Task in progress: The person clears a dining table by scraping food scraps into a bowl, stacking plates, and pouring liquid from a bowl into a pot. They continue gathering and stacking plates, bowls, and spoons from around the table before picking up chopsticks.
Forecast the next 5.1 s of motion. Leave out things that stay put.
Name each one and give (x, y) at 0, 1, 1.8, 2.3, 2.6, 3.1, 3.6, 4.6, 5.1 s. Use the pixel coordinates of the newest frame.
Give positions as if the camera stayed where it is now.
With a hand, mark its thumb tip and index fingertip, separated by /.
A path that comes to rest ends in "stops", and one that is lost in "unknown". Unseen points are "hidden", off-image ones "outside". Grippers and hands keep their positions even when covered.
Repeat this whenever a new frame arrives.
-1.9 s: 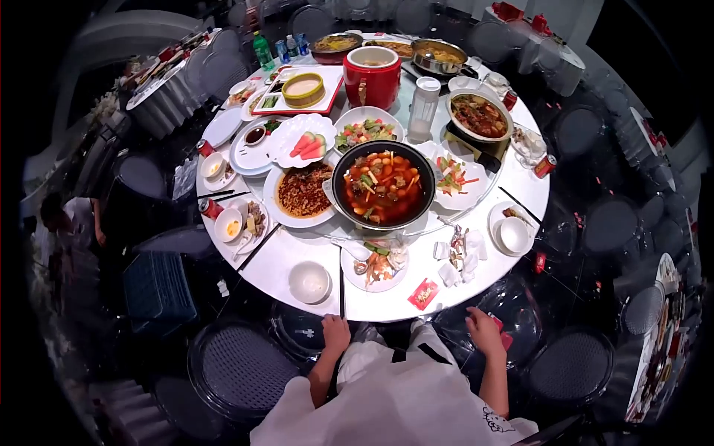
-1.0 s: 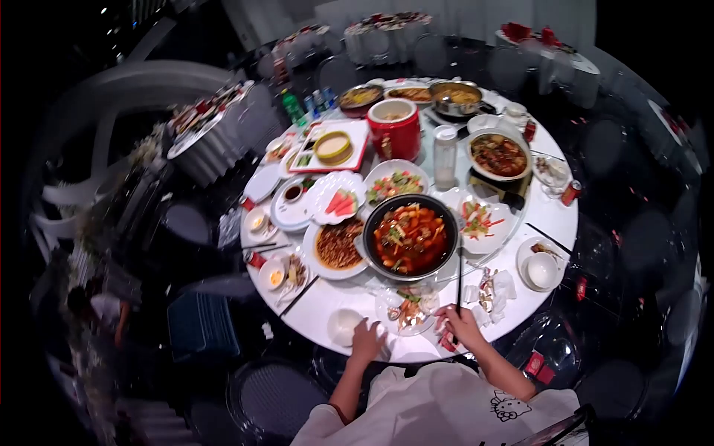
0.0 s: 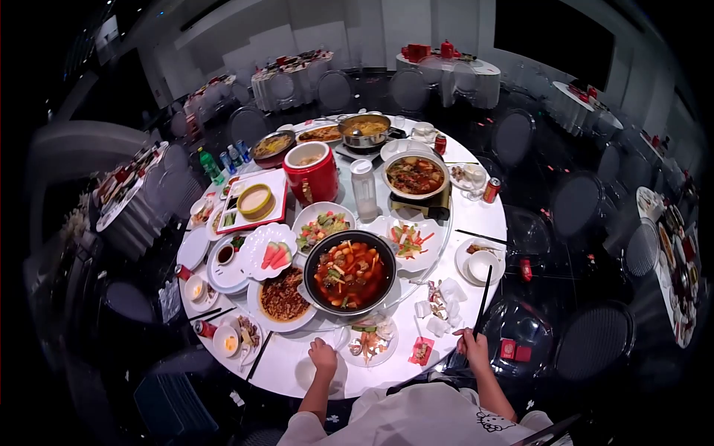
pair of black chopsticks: (482, 306) (480, 275) (474, 254) (473, 254) (477, 247) (484, 242) (472, 232) (489, 225) (508, 221)
white ceramic spoon: (340, 338) (451, 318) (464, 261) (462, 261) (465, 255) (472, 250) (459, 240) (477, 233) (499, 228)
glass turntable: (338, 215) (338, 215) (324, 208) (326, 213) (326, 211) (328, 209) (336, 206) (362, 191) (376, 194)
left hand: (334, 352)/(330, 351) (426, 320)/(430, 318) (403, 303)/(403, 302) (411, 306)/(412, 302) (403, 303)/(401, 303) (402, 292)/(416, 291) (393, 302)/(406, 300) (410, 303)/(414, 293) (431, 284)/(434, 280)
right hand: (467, 330)/(456, 337) (460, 305)/(460, 310) (461, 270)/(464, 276) (458, 271)/(459, 275) (464, 265)/(464, 269) (472, 258)/(473, 263) (461, 251)/(462, 258) (480, 241)/(480, 249) (503, 234)/(502, 243)

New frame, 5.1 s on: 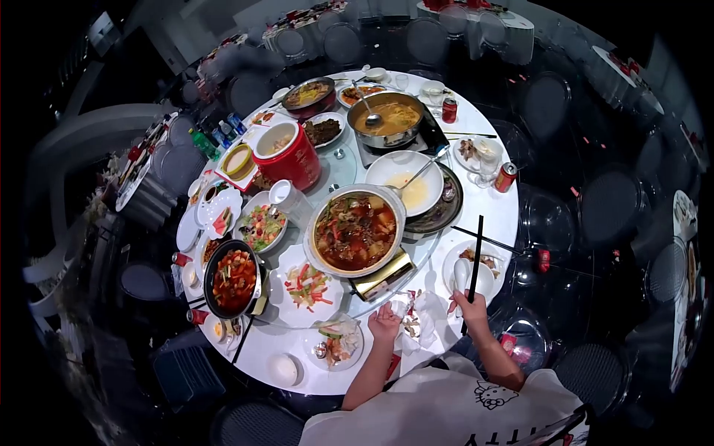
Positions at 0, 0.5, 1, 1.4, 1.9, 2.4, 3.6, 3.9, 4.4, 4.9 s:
pair of black chopsticks: (474, 272) (439, 279) (414, 297) (408, 307) (361, 323) (361, 324) (383, 323) (372, 284) (376, 269) (374, 276)
white ceramic spoon: (461, 275) (426, 280) (399, 298) (397, 312) (361, 340) (360, 342) (378, 308) (383, 290) (375, 280) (377, 283)
large white bowl: (404, 182) (404, 182) (404, 182) (404, 182) (395, 222) (390, 229) (428, 249) (453, 249) (461, 244) (459, 247)
metal ladle: (415, 175) (415, 175) (415, 175) (415, 175) (415, 175) (415, 175) (415, 175) (415, 175) (415, 175) (463, 254)
left hand: (374, 313)/(383, 305) (393, 333)/(405, 325) (423, 328)/(427, 321) (417, 335)/(423, 327) (394, 353)/(391, 337) (393, 353)/(390, 338) (389, 331)/(389, 322) (387, 311)/(377, 301) (388, 291)/(377, 281) (505, 273)/(504, 262)
right hand: (458, 292)/(453, 304) (435, 296)/(429, 301) (418, 323)/(408, 321) (425, 326)/(414, 314) (428, 201)/(430, 205) (416, 226)/(418, 224) (464, 255)/(462, 255) (486, 258)/(483, 257) (489, 259)/(486, 259) (485, 264)/(484, 260)

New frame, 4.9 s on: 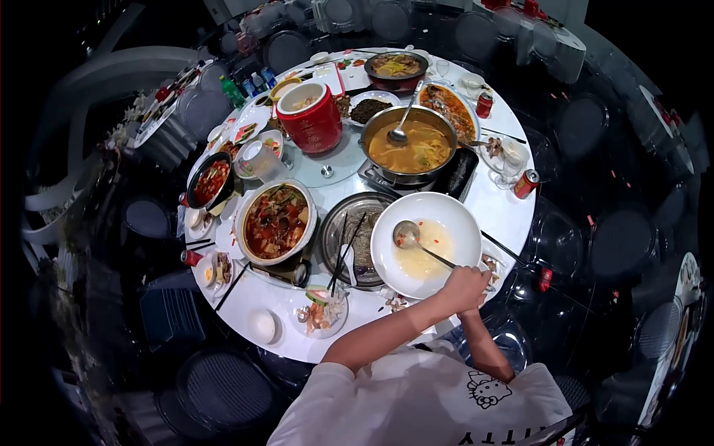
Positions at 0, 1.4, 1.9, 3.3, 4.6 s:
large white bowl: (426, 244) (476, 166) (461, 116) (458, 109) (432, 243)
metal ladle: (434, 254) (347, 233) (331, 244) (335, 243) (339, 239)
left hand: (478, 290)/(481, 278) (303, 274)/(307, 277) (288, 295)/(295, 292) (278, 291)/(282, 297) (353, 304)/(343, 291)
right hand: (462, 273)/(463, 268) (513, 203)/(505, 200) (499, 133)/(502, 124) (480, 138)/(476, 138) (471, 274)/(469, 270)

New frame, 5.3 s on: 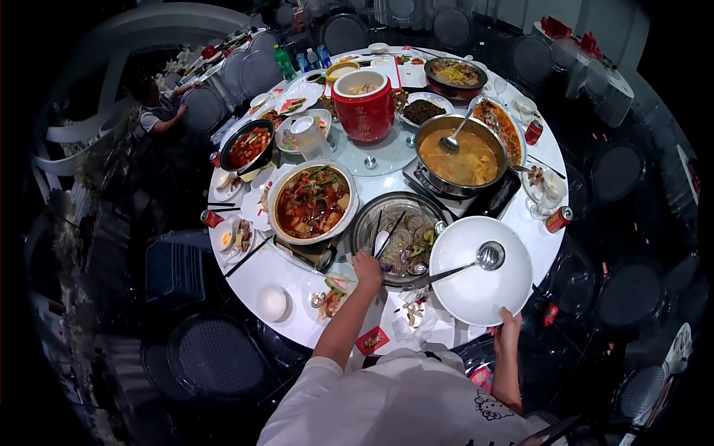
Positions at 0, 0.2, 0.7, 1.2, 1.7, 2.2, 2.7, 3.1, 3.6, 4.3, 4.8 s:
white ceramic spoon: (380, 242) (379, 239) (377, 253) (398, 248) (402, 221) stops
large white bowl: (481, 271) (477, 270) (438, 262) (403, 242) (397, 233) stops
small white bowl: (272, 302) (272, 302) (272, 302) (272, 302) (272, 302) (272, 302) (275, 303) (279, 301) (277, 301) (363, 328) (446, 323)
left hand: (375, 264)/(367, 261) (370, 262)/(367, 259) (362, 284)/(357, 288) (390, 260)/(382, 258) (338, 332)/(326, 316) (319, 332)/(313, 319) (264, 319)/(261, 317) (266, 311)/(266, 306) (267, 314)/(270, 310) (338, 328)/(345, 320) (385, 332)/(391, 322)
right hand: (504, 308)/(502, 302) (501, 308)/(499, 302) (470, 288)/(468, 282) (432, 263)/(434, 258) (425, 251)/(426, 249) (433, 286)/(434, 283) (405, 306)/(409, 297) (401, 318)/(407, 310) (394, 334)/(397, 326) (376, 352)/(376, 352) (455, 344)/(453, 350)

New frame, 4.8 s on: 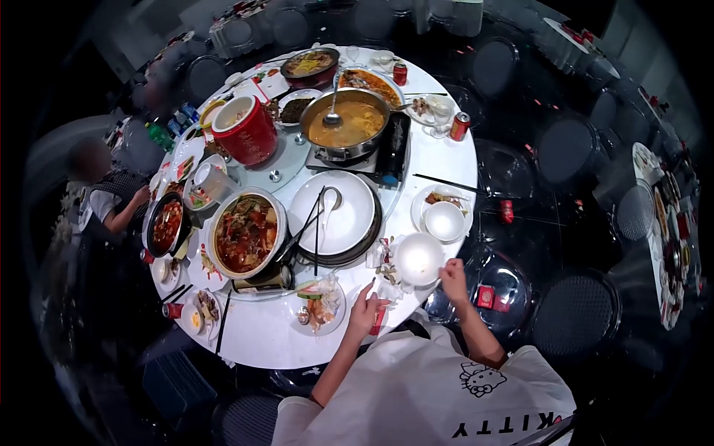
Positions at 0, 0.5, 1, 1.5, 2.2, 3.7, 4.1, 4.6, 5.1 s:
small white bowl: (419, 259) (442, 221) stops
pair of black chopsticks: (446, 183) (446, 183) (446, 183) (446, 183) (446, 183) (448, 182) (452, 177) (458, 167) (393, 220)
left hand: (374, 296)/(374, 287) (369, 303)/(373, 296) (375, 298)/(376, 290) (383, 294)/(382, 286) (381, 301)/(379, 294) (383, 308)/(384, 304) (388, 304)/(386, 300) (381, 313)/(379, 308) (335, 332)/(338, 330)
right hand: (439, 269)/(442, 275) (458, 233)/(460, 237) (465, 200)/(465, 196) (459, 197)/(459, 188) (455, 198)/(458, 197) (475, 191)/(474, 183) (479, 202)/(476, 194) (477, 187)/(478, 189) (432, 244)/(430, 249)

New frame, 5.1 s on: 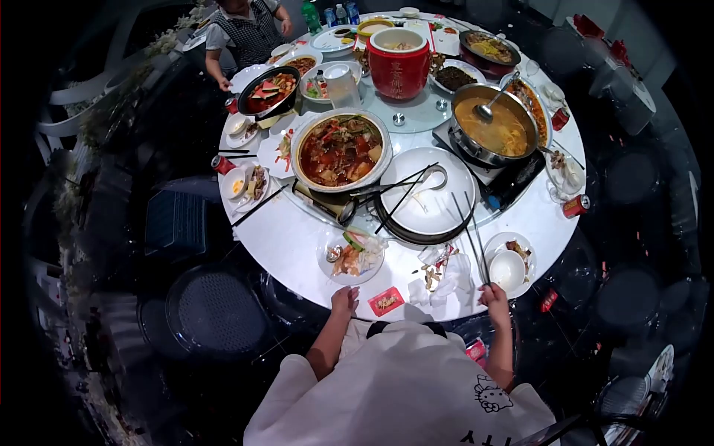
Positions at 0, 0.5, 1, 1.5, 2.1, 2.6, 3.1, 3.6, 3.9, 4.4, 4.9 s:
pair of black chopsticks: (473, 240) (419, 211) stops
pair of black chopsticks: (260, 205) (260, 205) (260, 205) (265, 213) (320, 230) (419, 232) (430, 217) stops
left hand: (349, 288)/(353, 288) (334, 291)/(338, 294) (245, 227)/(233, 224) (255, 239)/(250, 236) (309, 270)/(308, 265) (321, 282)/(326, 275) (297, 273)/(304, 269) (376, 283)/(369, 275) (356, 282)/(359, 283) (344, 279)/(344, 283) (345, 280)/(344, 285)
right hand: (486, 287)/(481, 289) (452, 265)/(477, 248) (443, 294)/(456, 280) (429, 281)/(430, 274) (317, 284)/(310, 287) (403, 280)/(396, 288) (432, 255)/(465, 255) (503, 291)/(501, 299) (505, 289)/(501, 294) (507, 292)/(494, 301) (490, 298)/(485, 308)

